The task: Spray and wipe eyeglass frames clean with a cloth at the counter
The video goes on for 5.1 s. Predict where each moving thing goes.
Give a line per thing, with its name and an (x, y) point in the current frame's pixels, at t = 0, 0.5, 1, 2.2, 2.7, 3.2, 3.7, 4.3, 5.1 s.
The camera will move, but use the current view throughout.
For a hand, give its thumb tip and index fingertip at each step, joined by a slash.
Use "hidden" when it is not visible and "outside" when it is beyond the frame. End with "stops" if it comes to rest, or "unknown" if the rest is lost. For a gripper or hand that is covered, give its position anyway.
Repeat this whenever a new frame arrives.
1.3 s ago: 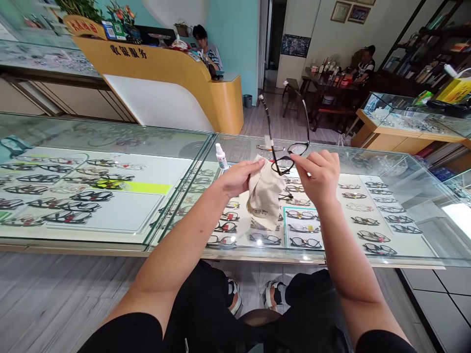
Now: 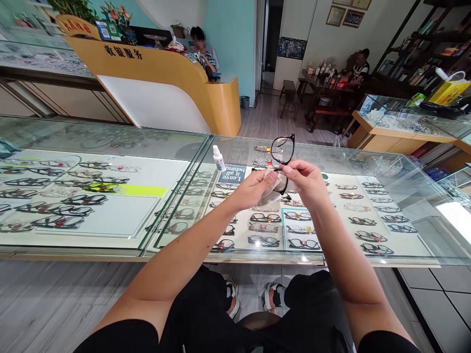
black round eyeglasses: (280, 166) (278, 165) (278, 166) (280, 166) (277, 166) (283, 163) (283, 162) (307, 152) (278, 166)
beige cleaning cloth: (270, 186) (270, 184) (272, 189) (269, 194) (269, 196) (269, 195) (270, 193) (270, 185) (265, 196)
left hand: (280, 171)/(265, 188) (280, 173)/(277, 182) (286, 188)/(281, 179) (278, 171)/(275, 182) (284, 184)/(279, 174) (282, 178)/(279, 172) (277, 170)/(279, 175) (270, 162)/(274, 167) (267, 166)/(271, 173)
right hand: (283, 168)/(286, 171) (279, 169)/(281, 173) (279, 168)/(282, 173) (280, 167)/(284, 174) (279, 166)/(282, 173) (285, 163)/(287, 170) (286, 162)/(286, 165) (309, 152)/(309, 160) (282, 172)/(274, 173)

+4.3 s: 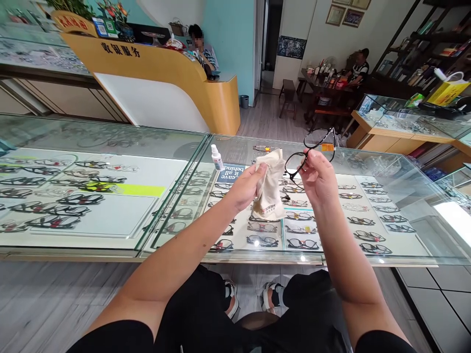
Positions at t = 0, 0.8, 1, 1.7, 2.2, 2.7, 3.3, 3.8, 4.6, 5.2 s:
black round eyeglasses: (306, 152) (277, 165) (265, 177) (261, 173) (262, 173) (268, 172) stops
beige cleaning cloth: (269, 185) (263, 196) (255, 200) (256, 200) (259, 186) (259, 183) (260, 185) (262, 181) stops
left hand: (269, 162)/(273, 167) (266, 165)/(270, 173) (262, 162)/(266, 177) (263, 166)/(264, 168) (265, 162)/(262, 164) (264, 164)/(264, 167) (270, 174)/(264, 170) (266, 163)/(261, 171) (269, 169)/(264, 164) (270, 170)/(264, 166)
right hand: (308, 152)/(308, 160) (281, 172)/(273, 173) (276, 178)/(265, 179) (272, 176)/(269, 175) (267, 173)/(265, 175) (272, 171)/(269, 173) (269, 177)/(267, 181) (273, 172)/(271, 177) stops

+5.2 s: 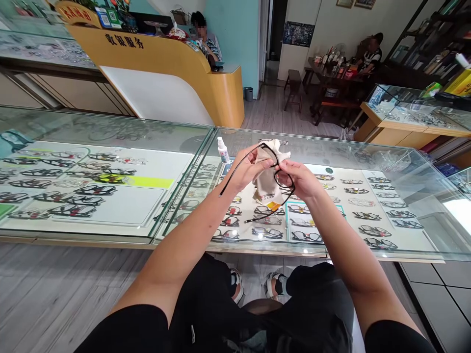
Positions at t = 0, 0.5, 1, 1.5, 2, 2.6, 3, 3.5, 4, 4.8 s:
black round eyeglasses: (276, 167) (284, 159) (297, 150) (301, 149) (302, 145) (277, 149) (278, 146) (294, 175) hidden hidden
beige cleaning cloth: (268, 171) (264, 169) (240, 155) (227, 174) stops
left hand: (277, 162)/(270, 158) (262, 143)/(262, 149) (238, 135)/(246, 136) (255, 156)/(258, 158) (283, 172)/(286, 157) (266, 153)/(264, 155) (253, 132)/(253, 139) (224, 163)/(235, 158) unknown
right hand: (280, 164)/(277, 171) (289, 156)/(286, 161) (301, 148)/(301, 151) (307, 145)/(306, 149) (306, 143)/(302, 144) (293, 150)/(285, 148) (314, 148)/(310, 146) (350, 177)/(323, 170) unknown

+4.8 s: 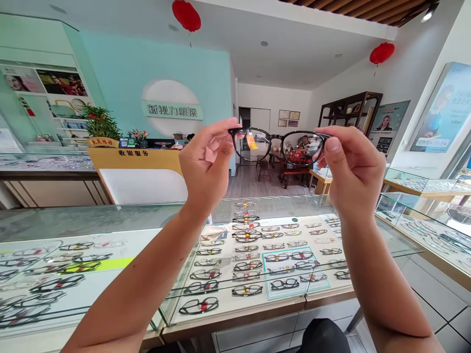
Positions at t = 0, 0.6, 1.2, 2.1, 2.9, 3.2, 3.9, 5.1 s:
black round eyeglasses: (277, 145) (278, 149) (269, 161) (245, 210) stops
left hand: (234, 143)/(239, 125) (234, 143)/(235, 134) (230, 152)/(233, 149) (229, 208)/(230, 206) (228, 208)/(228, 207) (229, 208)/(230, 206) (227, 209)/(234, 208) (231, 210)/(236, 212)
right hand: (333, 143)/(315, 133) (325, 146)/(309, 136) (303, 159)/(297, 143) (259, 206)/(258, 204) (257, 210)/(256, 205) (257, 209)/(256, 205) (256, 210)/(255, 207) (258, 210)/(255, 210)

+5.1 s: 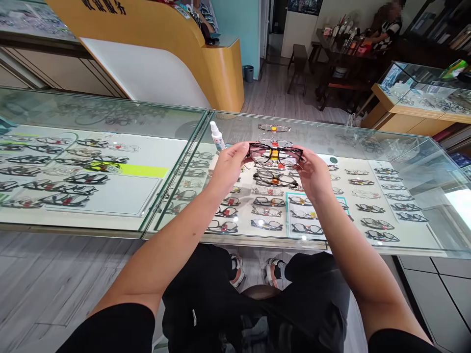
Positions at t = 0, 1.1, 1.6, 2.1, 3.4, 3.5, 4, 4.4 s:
black round eyeglasses: (275, 153) (275, 194) (270, 131) (273, 137) stops
clear and brown thin eyeglasses: (274, 128) (274, 128) (274, 128) (269, 129) (273, 144) (269, 155) (269, 161) (270, 160)
left hand: (252, 141)/(260, 146) (274, 172)/(267, 190) (260, 201)/(244, 212) (258, 211)/(245, 203) (268, 172)/(262, 181) (267, 165)/(264, 176) (272, 171)/(267, 174) (276, 174)/(269, 169)
right hand: (302, 150)/(293, 148) (284, 192)/(278, 188) (279, 129)/(278, 130) (274, 135)/(274, 134) (284, 150)/(282, 147) (283, 160)/(279, 156) (281, 162)/(278, 160) (272, 165)/(273, 167)

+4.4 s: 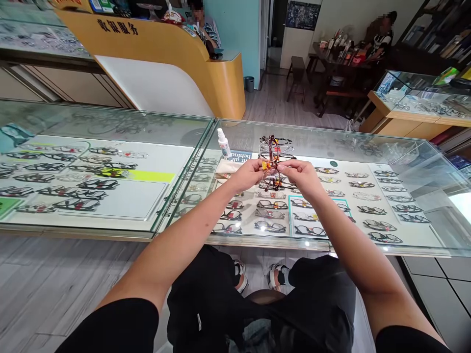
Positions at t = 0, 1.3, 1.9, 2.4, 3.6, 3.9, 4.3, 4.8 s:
clear and brown thin eyeglasses: (274, 162) (290, 167) (285, 161) (281, 164) (302, 147) (300, 146) (327, 136) (314, 142)
left hand: (280, 175)/(273, 171) (254, 163)/(245, 167) (268, 164)/(273, 164) (272, 165)/(268, 167) (264, 155)/(260, 159) (268, 156)/(265, 163) (225, 134)/(216, 130) (231, 145)/(226, 140)
right hand: (277, 166)/(277, 169) (293, 168)/(291, 174) (290, 163)/(284, 168) (283, 165)/(280, 169) (301, 150)/(295, 150) (301, 148)/(294, 148) (329, 139)/(321, 139) (319, 145)/(313, 146)

